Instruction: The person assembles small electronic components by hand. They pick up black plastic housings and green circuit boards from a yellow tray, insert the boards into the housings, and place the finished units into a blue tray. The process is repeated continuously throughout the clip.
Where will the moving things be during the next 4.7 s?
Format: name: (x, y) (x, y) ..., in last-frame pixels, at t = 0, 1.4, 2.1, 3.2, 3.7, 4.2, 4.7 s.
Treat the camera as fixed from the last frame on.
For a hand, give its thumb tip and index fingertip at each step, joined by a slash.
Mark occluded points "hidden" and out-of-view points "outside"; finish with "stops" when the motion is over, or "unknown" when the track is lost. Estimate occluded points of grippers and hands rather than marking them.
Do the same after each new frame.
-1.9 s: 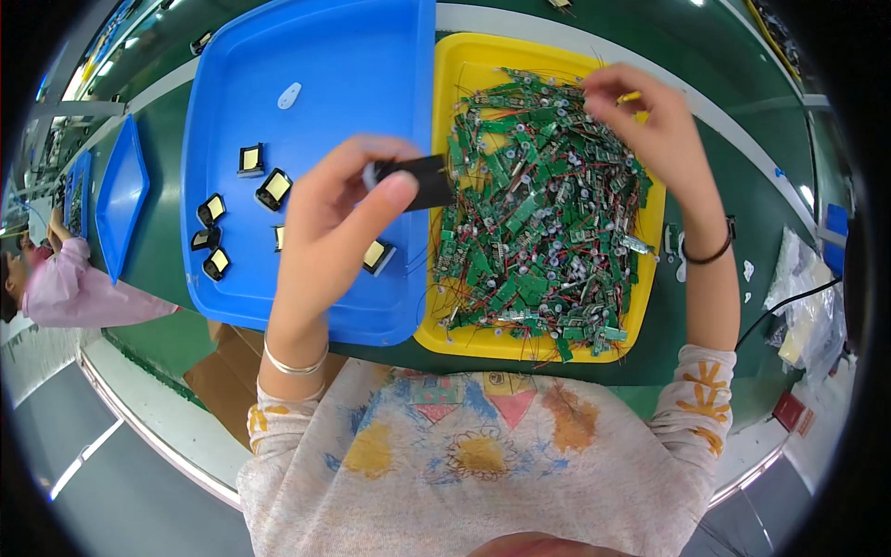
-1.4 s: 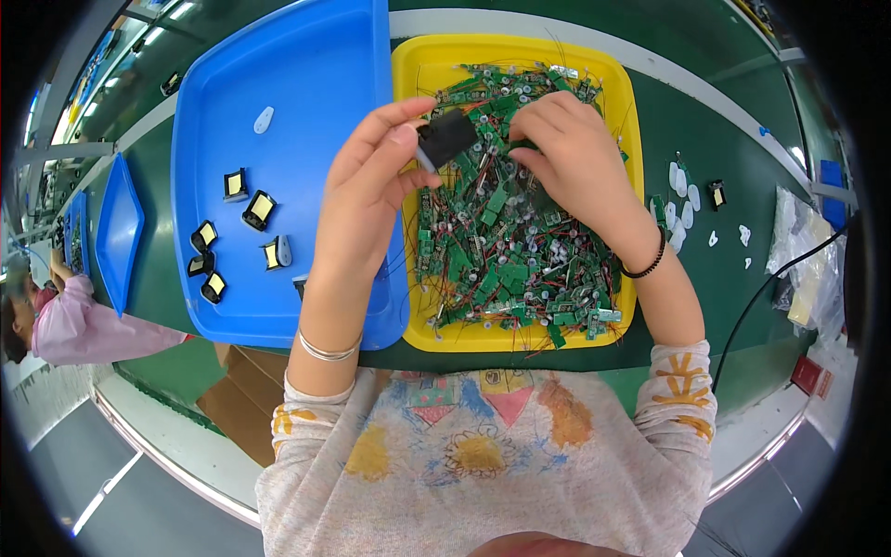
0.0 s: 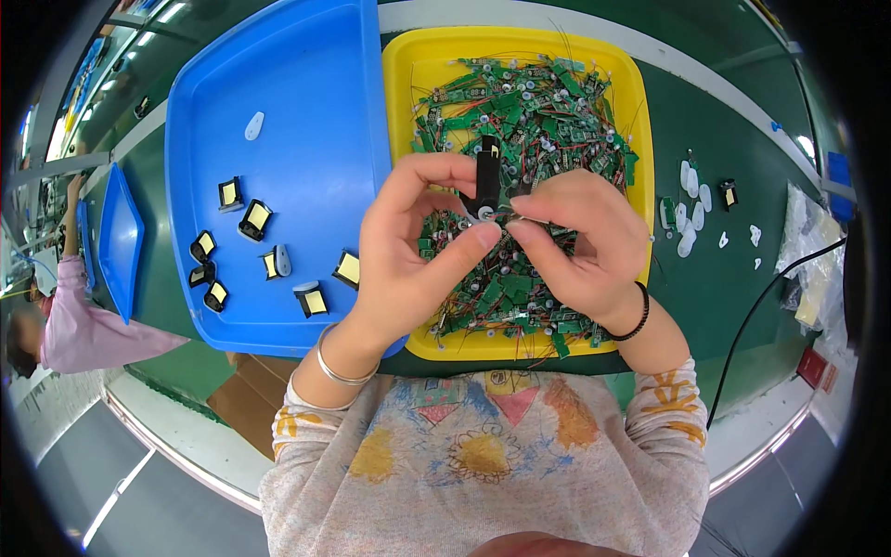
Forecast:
black plastic housing with grey cap: (484, 178) (483, 200) (488, 212) (476, 242) (482, 206) (484, 210) (482, 200)
green circuit board with wires: (511, 216) (496, 242) (502, 245) hidden (515, 229) (520, 210) (509, 209)
left hand: (496, 236)/(474, 174) (479, 247)/(471, 196) (503, 269)/(476, 207) (513, 288)/(461, 260) (481, 236)/(462, 193) (491, 225)/(484, 157) (489, 221)/(481, 153)
right hand: (517, 219)/(523, 202) (501, 242)/(509, 232) (507, 244)/(510, 232) (506, 262)/(504, 247) (519, 236)/(520, 212) (530, 219)/(530, 200) (521, 219)/(520, 201)

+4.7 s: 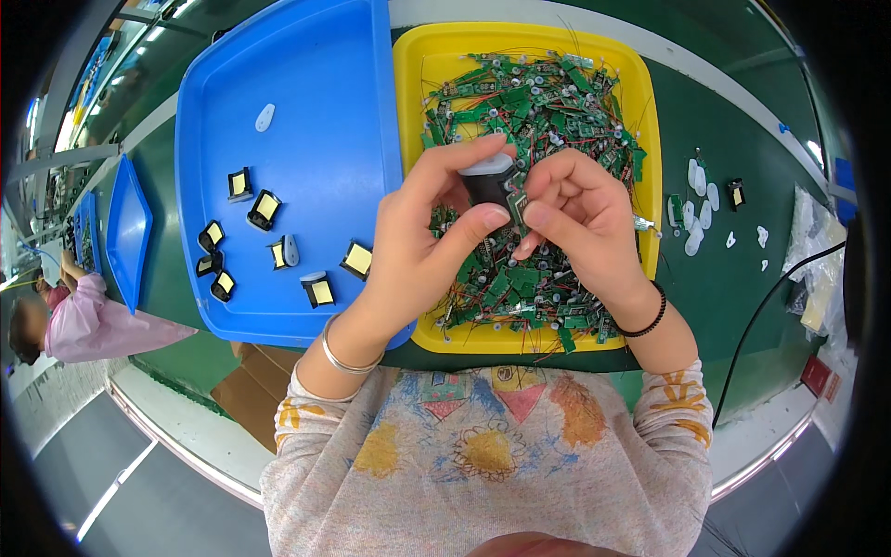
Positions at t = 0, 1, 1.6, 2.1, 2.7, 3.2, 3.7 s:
black plastic housing with grey cap: (489, 185) (485, 192) outside outside outside hidden hidden
black plastic housing with grey cap: (239, 182) (239, 182) (245, 159) (250, 142) (383, 123) (495, 150) (489, 148)
green circuit board with wires: (517, 199) (521, 218) outside hidden hidden hidden hidden
green circuit board with wires: hidden hidden hidden hidden (489, 76) (483, 194) (573, 125)
left hand: (496, 211)/(489, 144) (501, 228)/(501, 154) (286, 151)/(251, 141) (265, 138)/(259, 140) (400, 122)/(405, 124) (500, 178)/(496, 149) (490, 172)/(483, 144)
right hand: (528, 209)/(528, 192) (526, 228)/(526, 216) (544, 3)/outside (532, 23)/(534, 9) (529, 84)/(533, 70) (544, 172)/(519, 150) (571, 137)/(558, 122)

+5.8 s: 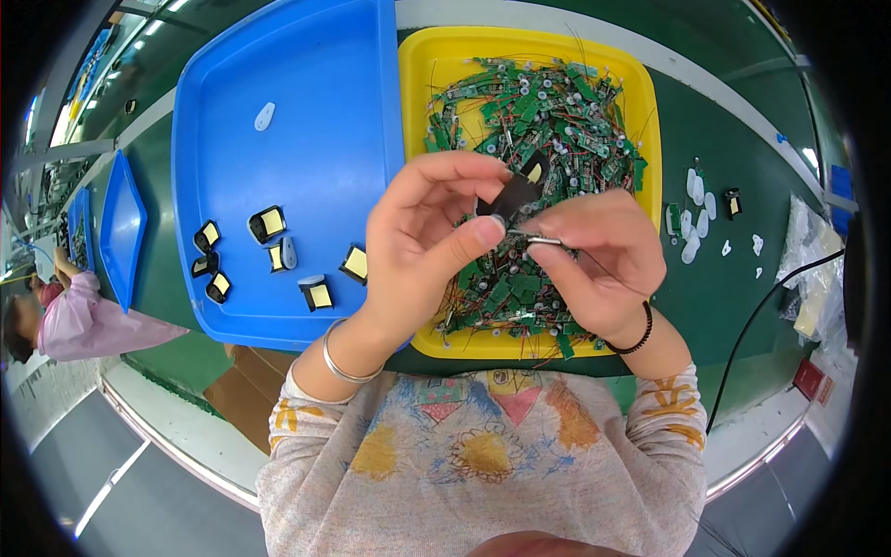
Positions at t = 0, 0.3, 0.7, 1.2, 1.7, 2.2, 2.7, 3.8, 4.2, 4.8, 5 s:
black plastic housing with grey cap: (517, 191) (506, 187) (499, 193) (503, 189) (510, 205) (520, 194) (516, 188) (508, 181) (505, 187) (500, 200) (501, 206)
green circuit board with wires: (543, 241) (552, 227) (539, 211) (536, 218) (535, 244) (553, 224) (557, 226) (552, 218) (532, 214) (531, 205) (534, 213)
left hand: (503, 234)/(485, 163) (519, 250)/(480, 155) (526, 257)/(475, 152) (516, 249)/(471, 153) (509, 258)/(462, 128) (508, 247)/(464, 119) (500, 227)/(454, 119) (509, 233)/(446, 113) (494, 221)/(469, 115) (499, 203)/(493, 156) (502, 213)/(497, 163)
right hand: (542, 248)/(554, 231) (540, 234)/(547, 212) (544, 234)/(548, 225) (544, 233)/(544, 223) (519, 251)/(527, 233) (529, 234)/(539, 210) (527, 229)/(532, 201) (531, 236)/(539, 193) (539, 224)/(537, 205) (543, 215)/(539, 191) (541, 225)/(542, 201)

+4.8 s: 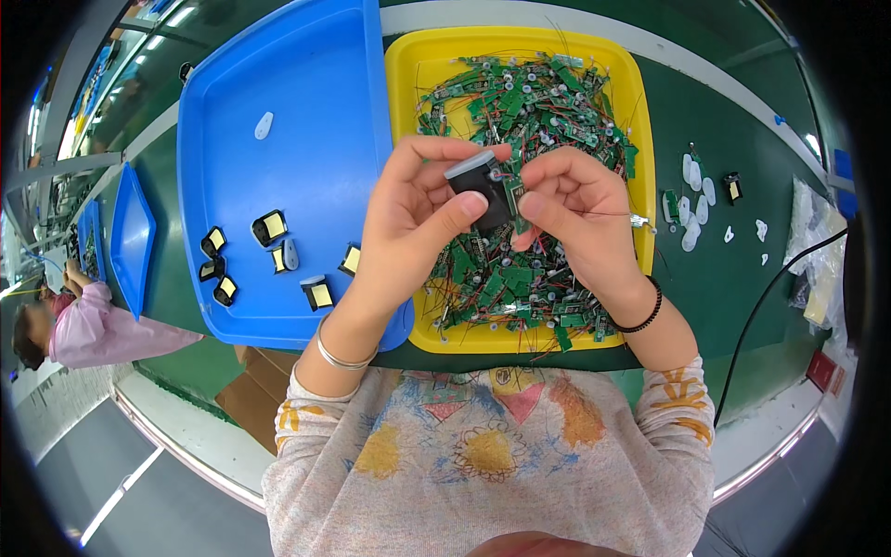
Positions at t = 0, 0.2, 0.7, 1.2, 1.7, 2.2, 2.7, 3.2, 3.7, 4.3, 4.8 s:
black plastic housing with grey cap: (482, 191) (483, 196) (480, 196) (485, 201) (478, 194) (492, 179) (480, 185) (458, 68) outside outside outside
black plastic housing with grey cap: (269, 228) (269, 228) (269, 228) (269, 228) (269, 228) (269, 228) (269, 228) (267, 221) (266, 216) (494, 140) (496, 159)
green circuit board with wires: (514, 195) (517, 202) (508, 211) (505, 220) (506, 213) (493, 213) (500, 215) (508, 80) hidden hidden hidden
green circuit board with wires: hidden hidden hidden hidden hidden hidden hidden hidden hidden (570, 120) (533, 193)
left hand: (480, 194)/(473, 149) (484, 204)/(477, 156) (485, 211)/(472, 165) (484, 218)/(473, 175) (483, 212)/(471, 165) (490, 221)/(486, 163) (486, 222)/(483, 165) (337, 215)/(306, 179) (273, 238)/(263, 222) (484, 170)/(474, 137) (490, 213)/(473, 177)
right hand: (526, 203)/(522, 180) (524, 214)/(524, 190) (513, 224)/(516, 217) (512, 226)/(513, 222) (513, 220)/(517, 218) (497, 225)/(517, 218) (506, 238)/(516, 221) (515, 93)/(522, 82) outside (571, 136)/(580, 117) (517, 202)/(529, 185)

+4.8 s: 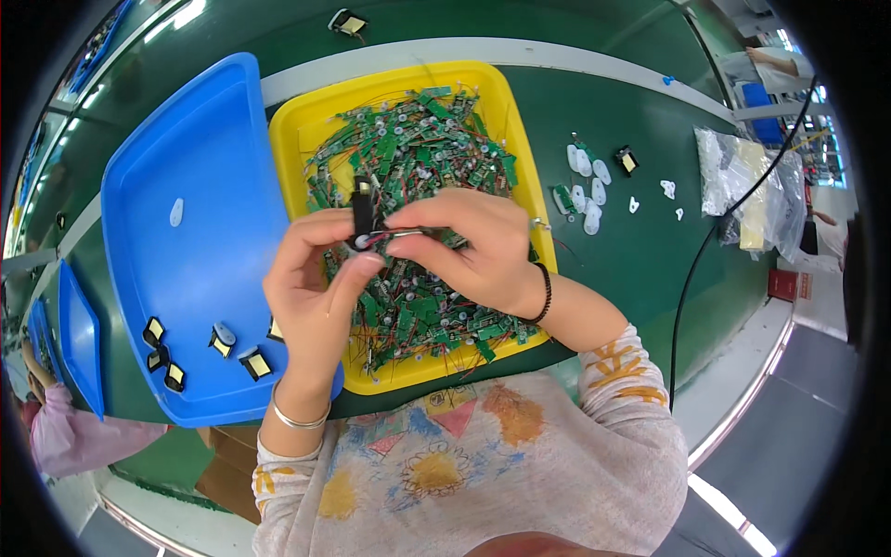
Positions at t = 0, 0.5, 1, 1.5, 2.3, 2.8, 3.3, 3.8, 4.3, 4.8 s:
black plastic housing with grey cap: (362, 212) (371, 222) (365, 225) (368, 230) (380, 244) (377, 253) (386, 245) (380, 228) (374, 225) (352, 247)
green circuit board with wires: (405, 231) (435, 252) (415, 256) (410, 262) (397, 269) (392, 278) (397, 268) (402, 258) (397, 262) (398, 245)
left hand: (375, 259)/(352, 230) (397, 268)/(369, 232) (391, 266)/(367, 238) (387, 268)/(369, 244) (373, 272)/(367, 252) (362, 272)/(357, 255) (362, 273)/(356, 261) (367, 261)/(375, 236) (371, 256)/(366, 239) (370, 262)/(334, 222)
right hand: (393, 244)/(400, 225) (404, 254)/(420, 241) (402, 265)/(419, 251) (401, 274)/(418, 259) (391, 284)/(399, 264) (386, 292)/(395, 273) (377, 293)/(384, 276) (397, 265)/(405, 248) (395, 274)/(396, 255) (407, 253)/(407, 235)

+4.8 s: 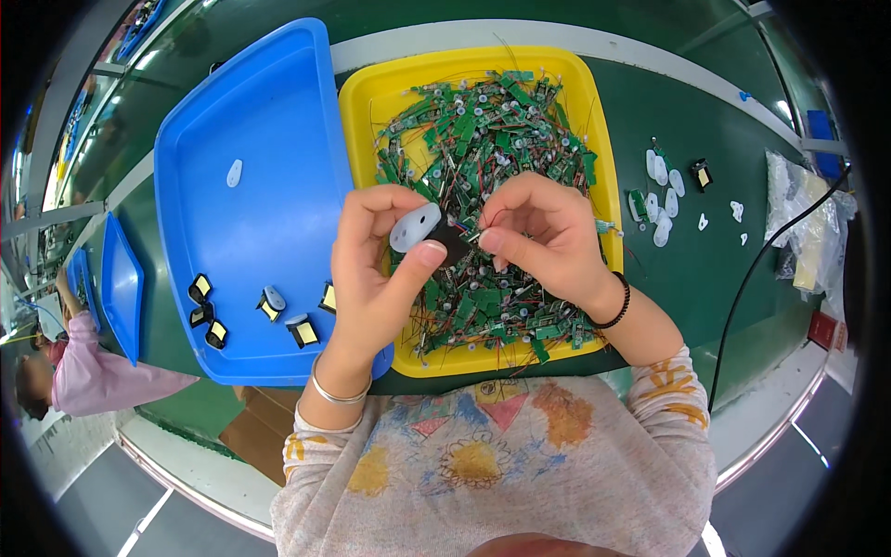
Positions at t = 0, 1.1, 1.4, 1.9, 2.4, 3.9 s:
black plastic housing with grey cap: (432, 235) (443, 212) (444, 216) (444, 224) (439, 242) (457, 0)
green circuit board with wires: (473, 234) (467, 227) (466, 232) (457, 245) (452, 255) hidden
left hand: (443, 248)/(409, 202) (465, 244)/(446, 177) (462, 246)/(449, 177) (442, 249)/(458, 191) (436, 262)/(461, 209) (282, 313)/(250, 286)
right hand: (482, 243)/(484, 224) (479, 223)/(480, 216) (474, 229)/(475, 225) (467, 256)/(472, 241) (463, 263)/(472, 249) (478, 17)/(473, 13)

